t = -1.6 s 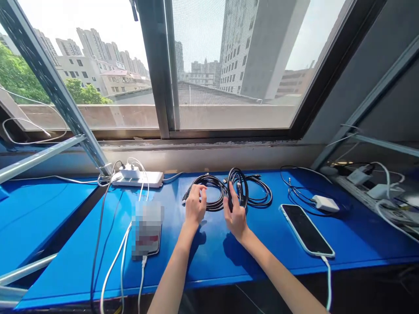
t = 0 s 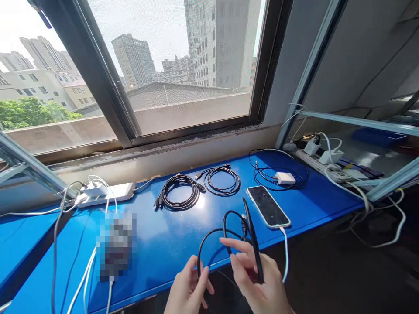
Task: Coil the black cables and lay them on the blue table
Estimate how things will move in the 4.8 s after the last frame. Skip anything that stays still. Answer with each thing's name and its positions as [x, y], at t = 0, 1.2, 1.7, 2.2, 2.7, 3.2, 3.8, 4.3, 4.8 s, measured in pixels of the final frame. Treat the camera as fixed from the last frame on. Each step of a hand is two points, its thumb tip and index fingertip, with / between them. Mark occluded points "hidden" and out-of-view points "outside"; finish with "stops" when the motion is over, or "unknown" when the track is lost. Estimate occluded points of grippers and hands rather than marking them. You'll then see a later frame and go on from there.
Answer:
black cable: [230, 240] [193, 249] [203, 236] [193, 232] [201, 235] [186, 243] [170, 226] [195, 244] [177, 240]
left hand: [211, 265]/[206, 275] [102, 266]/[94, 291] unknown

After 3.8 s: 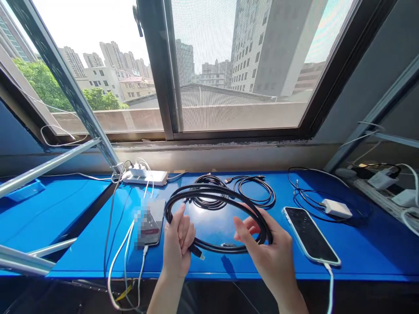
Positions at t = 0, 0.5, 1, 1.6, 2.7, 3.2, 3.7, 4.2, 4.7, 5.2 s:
black cable: [218, 218] [235, 243] [222, 233] [217, 236] [218, 244] [220, 203] [219, 193] stops
left hand: [193, 206]/[181, 240] [221, 226]/[224, 255] unknown
right hand: [232, 219]/[231, 207] [255, 239]/[252, 219] [247, 234]/[236, 221] [229, 220]/[233, 207] [231, 218]/[227, 212] [231, 183]/[226, 180] [231, 177]/[227, 174] [233, 178]/[227, 174] [232, 178]/[227, 175] [229, 178]/[227, 178]

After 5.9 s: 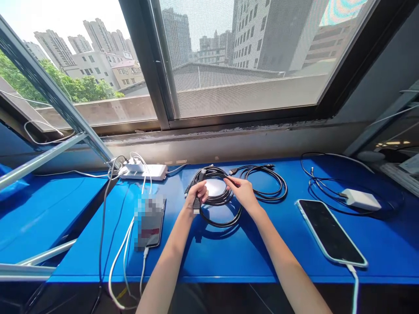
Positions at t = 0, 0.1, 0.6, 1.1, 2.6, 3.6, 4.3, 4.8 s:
black cable: [218, 201] [217, 196] [211, 185] [214, 181] [212, 184] stops
left hand: [208, 179]/[197, 193] [203, 177]/[193, 192] [196, 172]/[191, 189] [199, 184]/[199, 182] [245, 217]/[233, 226] [229, 204]/[225, 217] [234, 207]/[227, 218] [233, 207]/[227, 218]
right hand: [224, 179]/[221, 181] [223, 182]/[220, 183] [222, 183]/[220, 180] [229, 173]/[229, 168] [239, 179]/[233, 176] [243, 182]/[242, 178] [245, 190]/[242, 182] [242, 189]/[243, 183]

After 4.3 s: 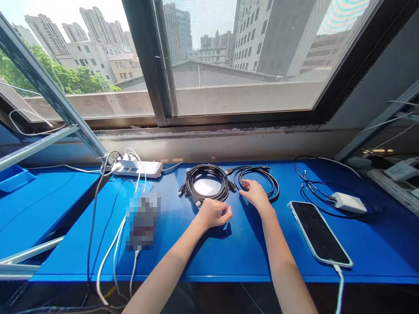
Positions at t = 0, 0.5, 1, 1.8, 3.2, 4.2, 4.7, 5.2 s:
black cable: [257, 184] [254, 183] [251, 183] [261, 170] [226, 245] [186, 211] [198, 214] [203, 219]
left hand: [228, 207]/[221, 218] [228, 208]/[221, 218] [229, 209]/[221, 219] [228, 208]/[219, 218] [241, 246]/[245, 225] [178, 223]/[189, 248] unknown
right hand: [239, 191]/[237, 183] [237, 190]/[238, 184] [235, 184]/[234, 187] [257, 166]/[255, 166] [239, 230]/[231, 209] [183, 223]/[184, 231] [190, 220]/[190, 228] [192, 220]/[190, 228]

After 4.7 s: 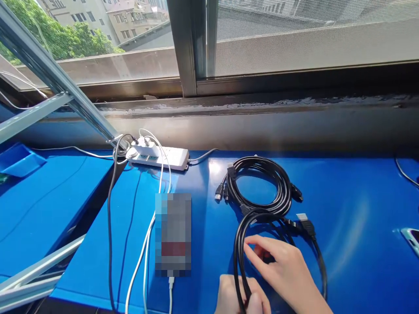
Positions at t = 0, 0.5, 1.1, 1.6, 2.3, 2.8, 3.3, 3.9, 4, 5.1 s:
black cable: [275, 257] [276, 259] [272, 267] [285, 282] hidden hidden hidden hidden hidden hidden
right hand: [243, 245]/[241, 253] [243, 242]/[239, 251] [239, 244]/[234, 246] [255, 260]/[242, 257] unknown

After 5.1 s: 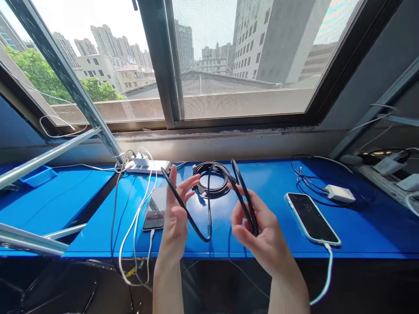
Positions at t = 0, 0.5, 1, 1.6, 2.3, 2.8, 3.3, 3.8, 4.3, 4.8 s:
black cable: [219, 205] [228, 208] [229, 212] [223, 206] [250, 201] [242, 203] [231, 195] [225, 197] [222, 189] [214, 172]
left hand: [176, 205]/[177, 167] [201, 194]/[198, 187] [212, 189]/[207, 181] [195, 188]/[190, 221] [227, 194]/[229, 223] [240, 201]/[247, 203] [209, 187]/[212, 189] [200, 184]/[206, 198] [204, 170]/[201, 168] [201, 159]/[201, 156]
right hand: [229, 219]/[225, 191] [237, 199]/[228, 191] [245, 213]/[239, 212] [246, 200]/[248, 187] [270, 198]/[276, 182] [261, 215]/[257, 202] [241, 190]/[255, 170] [236, 187]/[235, 175] [236, 172]/[232, 166] [222, 157]/[217, 156]

